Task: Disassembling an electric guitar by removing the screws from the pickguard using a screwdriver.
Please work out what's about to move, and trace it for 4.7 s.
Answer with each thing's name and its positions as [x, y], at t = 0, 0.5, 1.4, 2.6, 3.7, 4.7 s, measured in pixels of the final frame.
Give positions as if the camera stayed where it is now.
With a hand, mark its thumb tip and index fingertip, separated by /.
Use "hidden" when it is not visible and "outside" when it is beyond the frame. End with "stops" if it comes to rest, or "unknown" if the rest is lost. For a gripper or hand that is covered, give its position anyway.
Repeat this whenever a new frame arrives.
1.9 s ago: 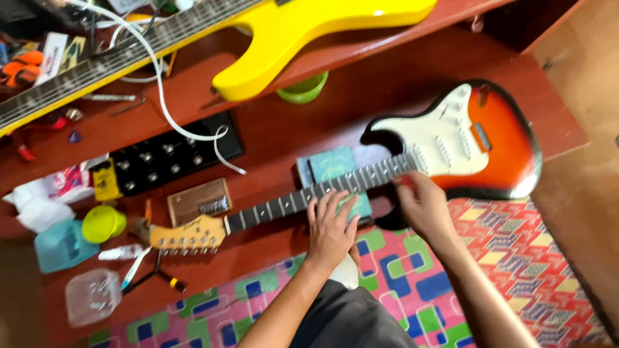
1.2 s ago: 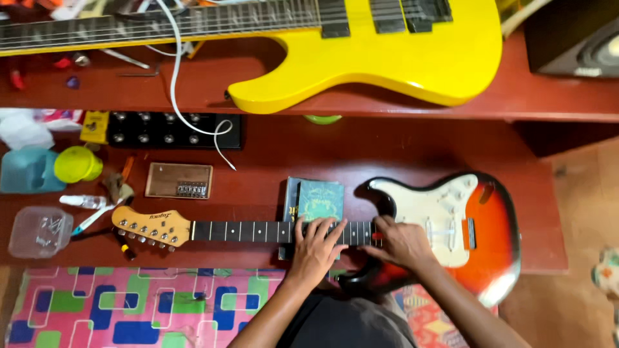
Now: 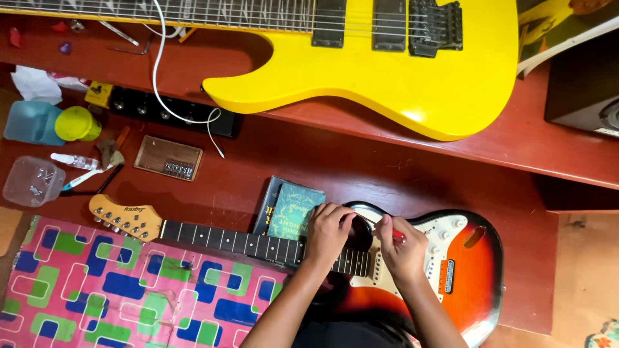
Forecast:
red-handled screwdriver: [389, 231] [389, 228] [380, 214] [382, 211] [385, 222] [375, 215]
left hand: [353, 216]/[352, 214] [354, 213]/[353, 213] [356, 207]/[371, 196] [391, 222]/[395, 206] [391, 235]/[389, 223] [380, 228]/[381, 212]
right hand: [386, 215]/[375, 235] [386, 210]/[375, 233] [371, 201]/[375, 220] [383, 215]/[386, 197] [376, 224]/[377, 210] [370, 217]/[370, 207]

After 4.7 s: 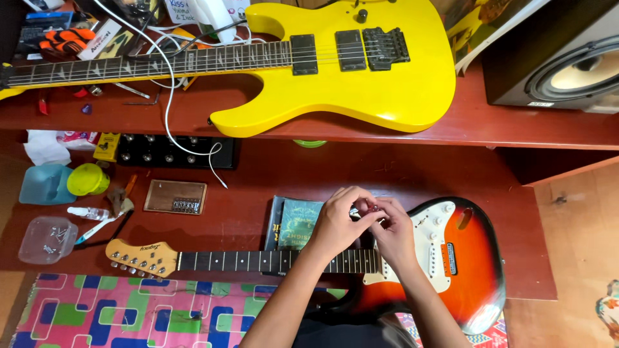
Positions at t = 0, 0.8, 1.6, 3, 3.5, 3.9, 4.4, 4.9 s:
red-handled screwdriver: [371, 208] [373, 206] [365, 202] [373, 202] [380, 206] [386, 202] [382, 200] [448, 218]
small pickguard screw: hidden hidden hidden hidden hidden hidden [351, 212] [315, 231]
left hand: [378, 216]/[375, 202] [376, 212]/[375, 200] [373, 207]/[377, 197] [378, 206]/[375, 198] [349, 203]/[354, 192] [351, 217]/[354, 213] [355, 215]/[353, 214] [368, 240]/[369, 236]
right hand: [368, 214]/[366, 205] [364, 213]/[367, 201] [369, 209]/[374, 188] [372, 209]/[371, 196] [373, 211]/[371, 199] [376, 200]/[375, 187] [372, 204]/[373, 192] [444, 215]/[433, 209]

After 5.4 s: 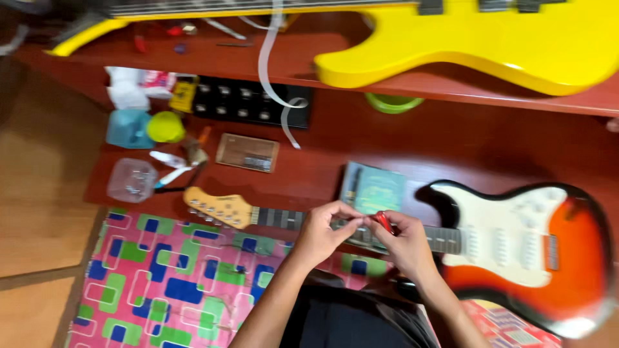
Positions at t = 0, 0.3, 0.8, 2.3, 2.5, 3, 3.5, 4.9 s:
red-handled screwdriver: [383, 222] [291, 216] [227, 212] [169, 222] [233, 272] [469, 346] [489, 283] [491, 267]
small pickguard screw: [364, 219] [262, 218] [203, 213] hidden hidden hidden hidden hidden
left hand: [361, 223]/[362, 214] [262, 221]/[265, 218] [202, 216]/[203, 208] [131, 231]/[141, 217] [215, 259]/[246, 256] [402, 291]/[405, 287] [443, 259]/[444, 260] [508, 279]/[519, 263]
right hand: [366, 227]/[366, 227] [271, 221]/[269, 220] [210, 218]/[213, 219] [174, 210]/[167, 215] [231, 260]/[237, 264] [481, 331]/[447, 335] [481, 271]/[475, 286] [491, 267]/[482, 269]

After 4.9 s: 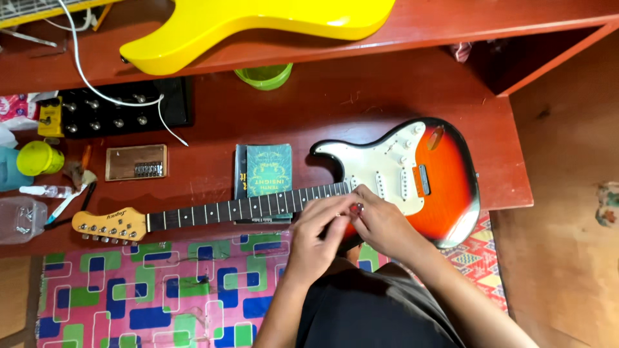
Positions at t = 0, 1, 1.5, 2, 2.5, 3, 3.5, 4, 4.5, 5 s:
red-handled screwdriver: [356, 209] [344, 203] [347, 206] [344, 204] [348, 192] [344, 200] [348, 203] [347, 199] [344, 203] [351, 202]
left hand: [345, 215]/[354, 198] [363, 205]/[352, 188] [362, 209]/[362, 197] [359, 206]/[358, 199] [352, 202]/[354, 193] [355, 206]/[350, 196] [354, 208]/[359, 193] [357, 205]/[353, 193] [354, 208]/[356, 196] [360, 209]/[360, 195]
right hand: [354, 210]/[351, 213] [349, 212]/[347, 190] [344, 213]/[343, 201] [345, 210]/[340, 192] [347, 203]/[347, 182] [348, 210]/[346, 195] [349, 212]/[349, 196] [348, 211]/[345, 194] [341, 213]/[340, 196] [347, 211]/[344, 199]

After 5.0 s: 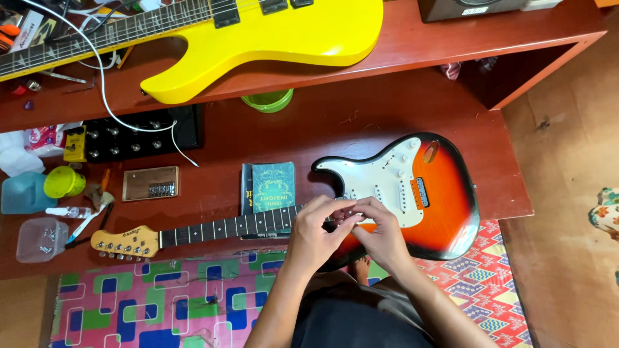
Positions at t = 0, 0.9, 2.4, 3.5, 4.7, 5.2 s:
red-handled screwdriver: [349, 213] [360, 216] [387, 193] [176, 268] [74, 270] [78, 282]
small pickguard screw: hidden hidden [342, 222] [126, 270] hidden hidden
left hand: [357, 219]/[356, 205] [348, 220]/[337, 213] [344, 227]/[344, 226] [121, 273]/[128, 268] [22, 261]/[21, 259] outside
right hand: [346, 222]/[343, 211] [346, 219]/[340, 204] [407, 183]/[405, 172] [159, 265]/[163, 268] [47, 249]/[54, 248] [4, 255]/outside

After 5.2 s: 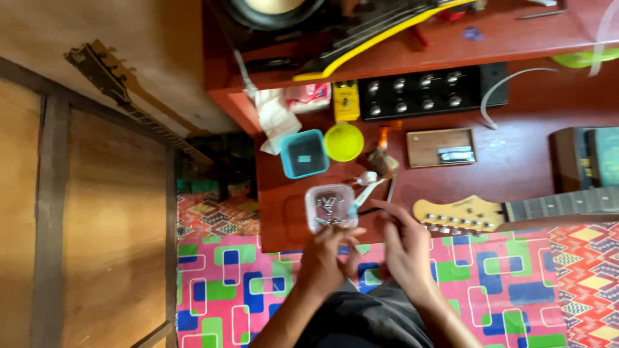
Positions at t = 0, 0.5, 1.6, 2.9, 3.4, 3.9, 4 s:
red-handled screwdriver: [504, 258] outside outside outside outside outside outside
sunburst electric guitar with white pickguard: [571, 204] [571, 204] outside outside outside outside outside
left hand: [353, 251]/[363, 230] outside outside outside outside outside outside
right hand: [390, 224]/[373, 203] outside outside outside outside outside outside

